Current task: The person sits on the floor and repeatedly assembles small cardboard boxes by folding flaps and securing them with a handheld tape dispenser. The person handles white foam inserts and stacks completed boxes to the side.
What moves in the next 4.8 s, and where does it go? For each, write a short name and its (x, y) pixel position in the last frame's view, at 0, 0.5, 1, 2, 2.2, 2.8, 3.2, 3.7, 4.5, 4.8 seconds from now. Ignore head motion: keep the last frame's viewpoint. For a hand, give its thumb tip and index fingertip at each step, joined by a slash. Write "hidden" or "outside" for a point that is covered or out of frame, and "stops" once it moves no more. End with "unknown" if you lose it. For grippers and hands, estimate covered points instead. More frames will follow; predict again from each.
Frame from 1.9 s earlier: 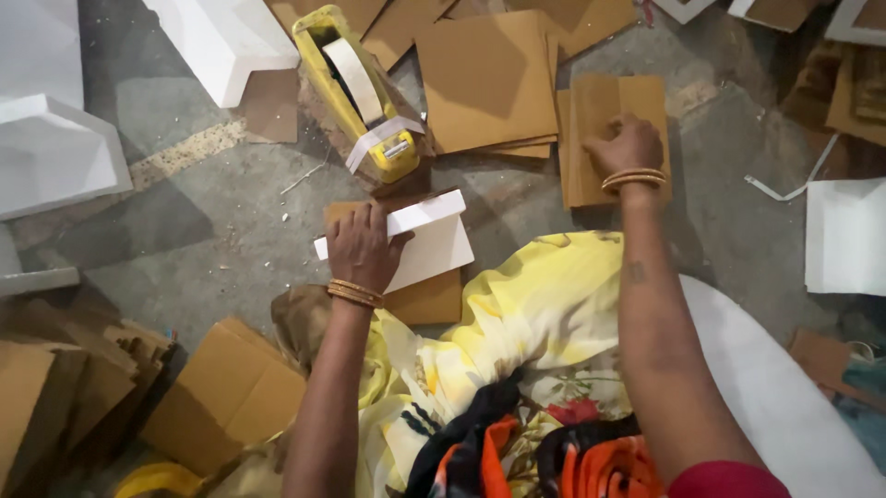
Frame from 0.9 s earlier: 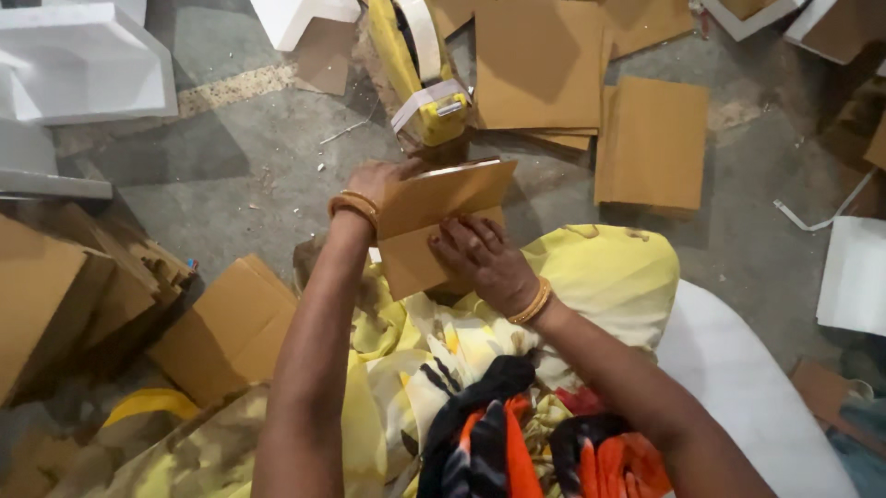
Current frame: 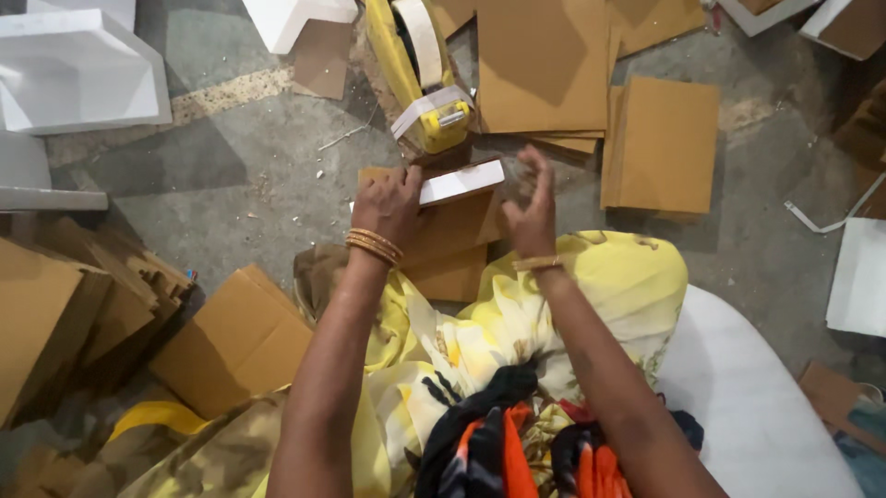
white L-shaped foam insert: (432, 192) (412, 193) (409, 194) (413, 189) (411, 185) (414, 194) (417, 194) (424, 207) (426, 213) (472, 204)
creased brown cardboard sheet: (443, 228) (430, 226) (425, 225) (430, 224) (428, 222) (435, 228) (437, 228) (437, 240) (437, 249) (472, 241)
left hand: (425, 207)/(414, 176) (412, 219)/(400, 177) (415, 213)/(407, 178) (416, 214)/(406, 174) (414, 201)/(403, 172) (414, 203)/(408, 173) (410, 211)/(409, 182) (421, 207)/(425, 187) (436, 227)/(435, 199) (430, 225)/(424, 193)
right hand: (511, 206)/(521, 158) (460, 205)/(469, 154) (454, 203)/(458, 158) (466, 154)/(469, 157) (470, 204)/(466, 201) (475, 185)/(492, 146) (463, 157)/(470, 104) (465, 173)/(466, 121) (480, 235)/(472, 199) (546, 214)/(528, 182)

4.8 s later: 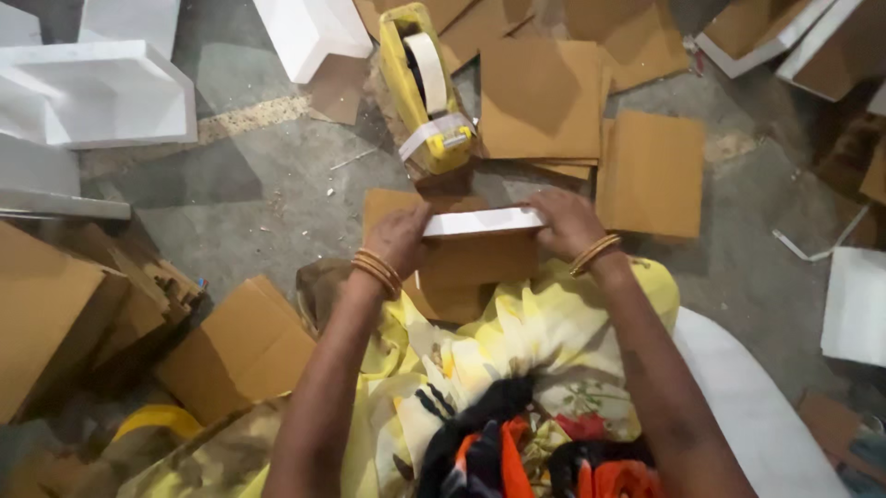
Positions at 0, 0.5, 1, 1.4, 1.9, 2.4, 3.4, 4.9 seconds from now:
white L-shaped foam insert: (473, 223) (474, 216) (492, 187) (497, 178) (497, 174) (508, 182) (508, 231) (510, 233)
creased brown cardboard sheet: (473, 257) (481, 249) (497, 229) (500, 221) (501, 215) (506, 230) (499, 265) (495, 267)
left hand: (433, 242)/(428, 212) (426, 238)/(425, 210) (435, 212)/(435, 176) (443, 206)/(440, 175) (463, 203)/(441, 165) (439, 228)/(441, 188) (443, 251)/(448, 219) (474, 253)/(461, 198)
right hand: (544, 232)/(525, 202) (445, 123)/(448, 130) (464, 224)/(458, 217) (463, 220)/(457, 215) (473, 220)/(475, 209) (459, 170)/(471, 108) (455, 207)/(471, 145) (498, 256)/(489, 223)

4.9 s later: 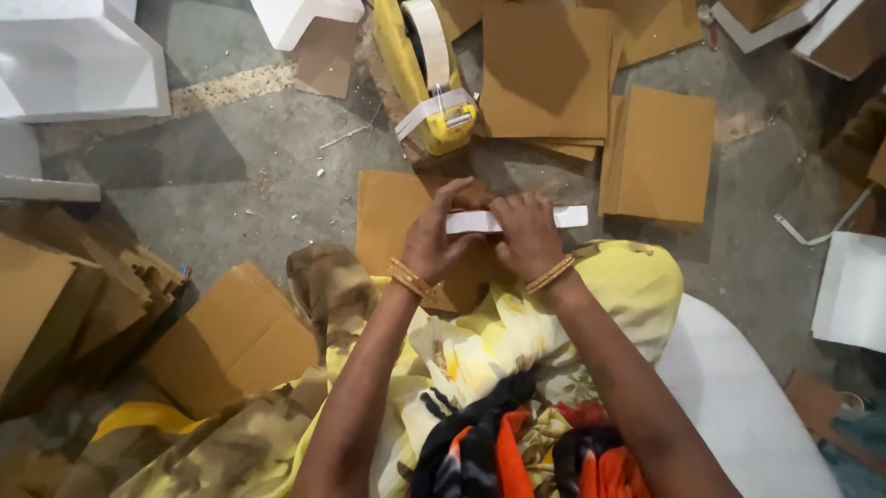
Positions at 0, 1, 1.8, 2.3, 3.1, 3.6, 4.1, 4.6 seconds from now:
white L-shaped foam insert: (515, 220) (426, 188) (425, 188) (426, 184) (426, 191) (451, 233) (467, 215) (494, 195)
creased brown cardboard sheet: (498, 255) (452, 223) (441, 225) (444, 223) (443, 226) (456, 266) (473, 252) (500, 232)
left hand: (477, 240)/(465, 182) (413, 205)/(422, 172) (423, 198)/(422, 179) (422, 202)/(424, 177) (423, 201)/(426, 176) (452, 229)/(459, 214) (439, 226)/(450, 197) (431, 214)/(445, 192)
right hand: (502, 242)/(494, 208) (510, 236)/(525, 194) (478, 203)/(476, 205) (501, 172)/(493, 175) (462, 158)/(470, 99) (488, 203)/(498, 163) (523, 219)/(511, 193) (472, 97)/(469, 110)

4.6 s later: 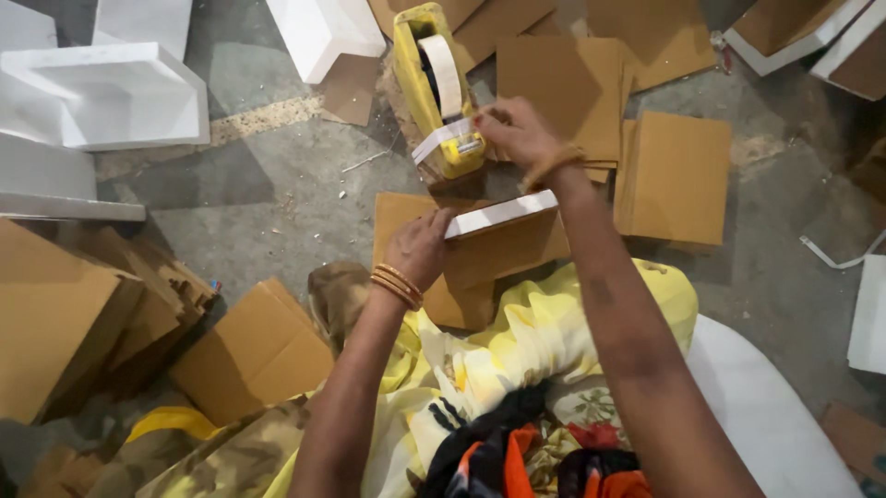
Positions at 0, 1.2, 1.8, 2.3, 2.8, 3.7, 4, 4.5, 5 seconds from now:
white L-shaped foam insert: (498, 214) (521, 183) (523, 200) (530, 242) (528, 242) (523, 226) hidden hidden hidden
creased brown cardboard sheet: (505, 250) (520, 225) (516, 243) (522, 278) (518, 281) (529, 265) hidden hidden hidden
left hand: (438, 233)/(451, 212) (469, 218)/(454, 185) (451, 233)/(453, 196) (471, 269)/(460, 238) (468, 267)/(463, 230) (473, 275)/(450, 226) (453, 277)/(426, 230) (430, 255)/(392, 221) (431, 259)/(394, 223)
right hand: (475, 122)/(473, 134) (500, 218)/(510, 205) (470, 187)/(477, 117) (483, 233)/(479, 213) (512, 262)/(517, 229) (544, 226)/(531, 205) outside (519, 218)/(518, 184) (599, 98)/(630, 91)

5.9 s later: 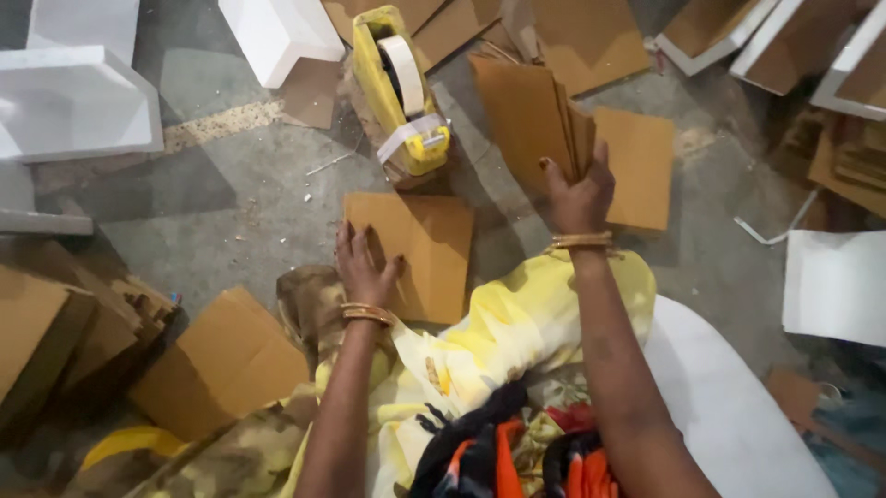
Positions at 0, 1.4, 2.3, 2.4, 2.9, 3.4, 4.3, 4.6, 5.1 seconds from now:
stack of brown cardboard sheets: (533, 125) (411, 272) (411, 265) (411, 263) (410, 261) (416, 257) (403, 259) stops
white L-shaped foam insert: (278, 35) (278, 35) (278, 35) (278, 35) (278, 35) (278, 35) (278, 35) outside (350, 205)
left hand: (397, 258)/(365, 227) (377, 279)/(355, 262) (374, 276)/(344, 247) (374, 275)/(344, 245) (381, 272)/(344, 244) (387, 268)/(343, 241) (408, 259)/(363, 220) (411, 254)/(364, 215) (393, 247)/(381, 240)
right hand: (545, 157)/(579, 137) (454, 284)/(454, 260) (454, 287)/(465, 284) (454, 288)/(465, 286) (449, 279)/(459, 256) (457, 261)/(464, 229) (273, 82)/(251, 55) (260, 42)/(232, 15) (444, 213)/(444, 189)

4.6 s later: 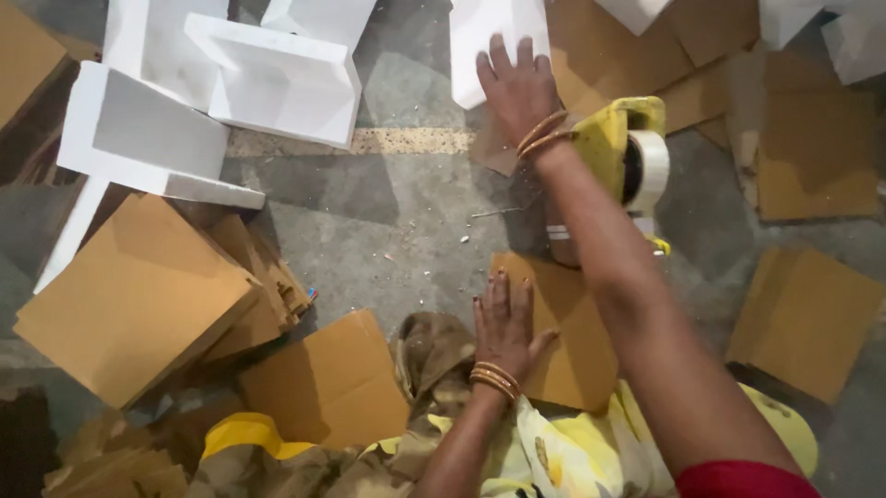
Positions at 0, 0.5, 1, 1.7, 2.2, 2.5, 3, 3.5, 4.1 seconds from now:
white L-shaped foam insert: (498, 41) (588, 326) (582, 468) (582, 468) (585, 471) (597, 489) (582, 473) (566, 479) (573, 489)
creased brown cardboard sheet: hidden hidden (565, 347) (572, 349) (582, 376) (551, 314) (558, 309) (598, 356) (604, 353)
left hand: (554, 333)/(523, 278) (525, 308)/(511, 293) (487, 290)/(480, 260) (526, 338)/(540, 289) (547, 337)/(546, 306) (464, 295)/(462, 275) (479, 313)/(485, 294) (463, 337)/(488, 323) (503, 285)/(516, 292)
right hand: (496, 80)/(481, 47) (660, 352)/(673, 328) (627, 430)/(631, 412) (626, 433)/(630, 417) (625, 436)/(633, 415) (640, 446)/(643, 424) (628, 425)/(630, 409) (623, 424)/(627, 383) (623, 434)/(612, 415)

